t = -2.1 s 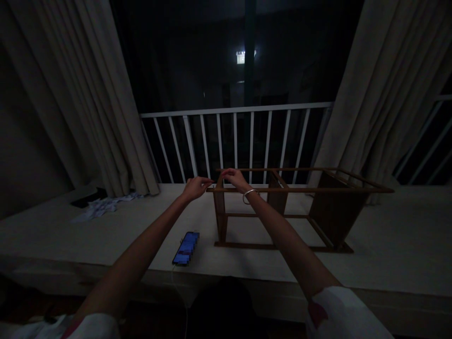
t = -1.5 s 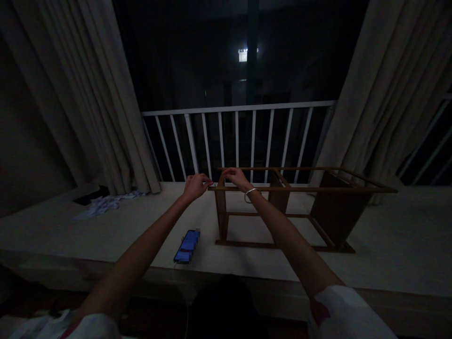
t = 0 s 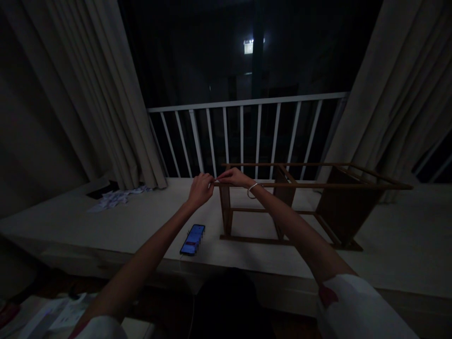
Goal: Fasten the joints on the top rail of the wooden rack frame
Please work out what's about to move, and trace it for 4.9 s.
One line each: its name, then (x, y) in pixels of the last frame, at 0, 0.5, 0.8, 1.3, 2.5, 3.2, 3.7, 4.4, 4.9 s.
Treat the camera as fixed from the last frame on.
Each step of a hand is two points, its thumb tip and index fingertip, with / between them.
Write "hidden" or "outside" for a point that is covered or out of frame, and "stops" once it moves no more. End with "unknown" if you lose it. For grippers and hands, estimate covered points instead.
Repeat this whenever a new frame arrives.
left hand: (213, 184)/(215, 184) (221, 189)/(225, 183) (222, 185)/(228, 181) (224, 183)/(226, 183) (228, 176)/(226, 177) (225, 175)/(222, 176) (223, 176)/(223, 177) (222, 175)/(223, 171) (220, 174)/(221, 175)
right hand: (221, 182)/(218, 179) (221, 182)/(218, 180) (222, 182)/(219, 180) (223, 182)/(220, 180) (232, 172)/(227, 172) (227, 174)/(224, 173) (222, 180)/(224, 181) stops

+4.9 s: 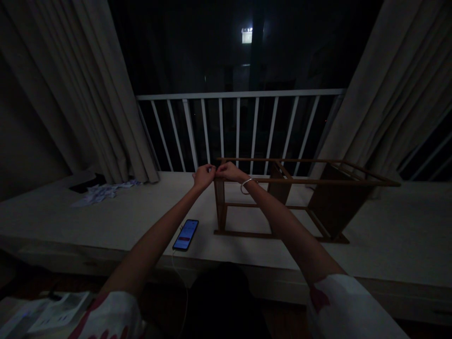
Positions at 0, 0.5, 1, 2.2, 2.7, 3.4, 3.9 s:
left hand: (216, 168)/(216, 169) (210, 172)/(212, 171) (209, 174)/(209, 173) (213, 180)/(215, 177) (213, 177)/(217, 175) (217, 178)/(219, 176) (217, 176)/(219, 176)

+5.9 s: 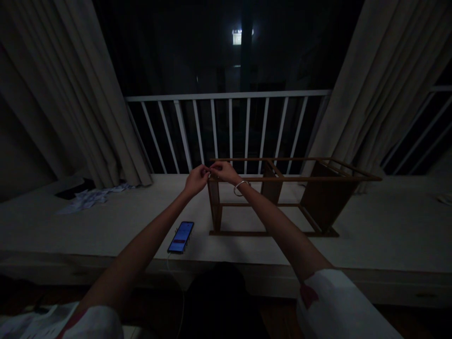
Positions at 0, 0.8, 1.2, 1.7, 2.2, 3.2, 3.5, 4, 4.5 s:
left hand: (209, 174)/(210, 172) (205, 174)/(209, 172) (206, 174)/(209, 173) (207, 174)/(209, 173) (208, 174)/(207, 172) (210, 174)/(206, 174) (208, 174)/(206, 174) (204, 172)/(208, 173) (201, 178)/(207, 177)

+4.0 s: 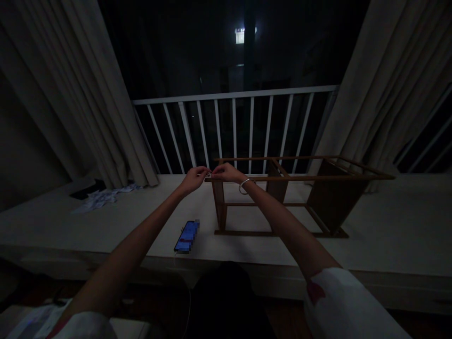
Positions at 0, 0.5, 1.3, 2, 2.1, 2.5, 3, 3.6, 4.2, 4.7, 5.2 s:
small metal hex key: (210, 174) (209, 175) (209, 176) (215, 174) (215, 173) (219, 172) (219, 169) (215, 169) (214, 172) stops
left hand: (208, 172)/(212, 173) (205, 178)/(211, 176) (205, 178)/(209, 174) (215, 176)/(214, 176) (216, 176)/(214, 176) (218, 174)/(217, 174) (218, 171)/(215, 173) (213, 171)/(213, 168) (216, 169)/(214, 170) (214, 171)/(214, 172) (211, 176)/(213, 173)
right hand: (213, 177)/(213, 177) (213, 178)/(212, 177) (213, 178)/(212, 176) (213, 178)/(213, 177) (214, 177)/(213, 176) (218, 166)/(216, 165) (221, 163)/(219, 163) (220, 165)/(218, 165) (215, 171)/(216, 173) stops

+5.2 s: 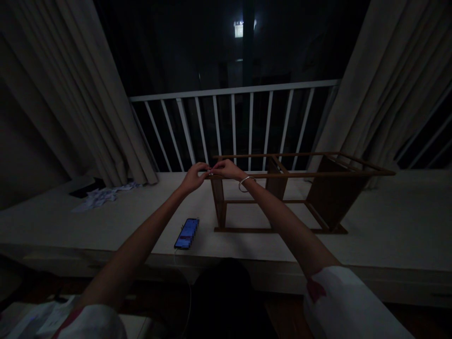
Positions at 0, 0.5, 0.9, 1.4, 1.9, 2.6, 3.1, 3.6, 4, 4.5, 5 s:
right hand: (212, 171)/(212, 172) (213, 171)/(213, 172) (212, 174)/(211, 172) (212, 173)/(212, 173) (213, 174)/(212, 173) (220, 163)/(215, 162) (220, 163)/(218, 164) (215, 173)/(212, 173) (213, 175)/(213, 175) (216, 167)/(214, 169) (218, 166)/(213, 161)

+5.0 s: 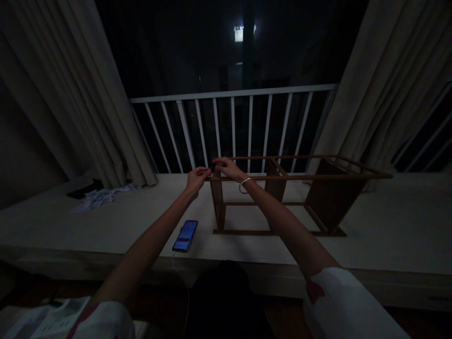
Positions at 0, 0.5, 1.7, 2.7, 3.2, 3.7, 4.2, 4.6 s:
left hand: (212, 171)/(210, 170) (211, 172)/(212, 170) (210, 175)/(211, 173) (206, 179)/(207, 170) (210, 231)/(210, 227) (220, 237)/(217, 228) stops
right hand: (217, 168)/(213, 163) (214, 171)/(212, 169) (213, 172)/(210, 171) (211, 173)/(210, 173) stops

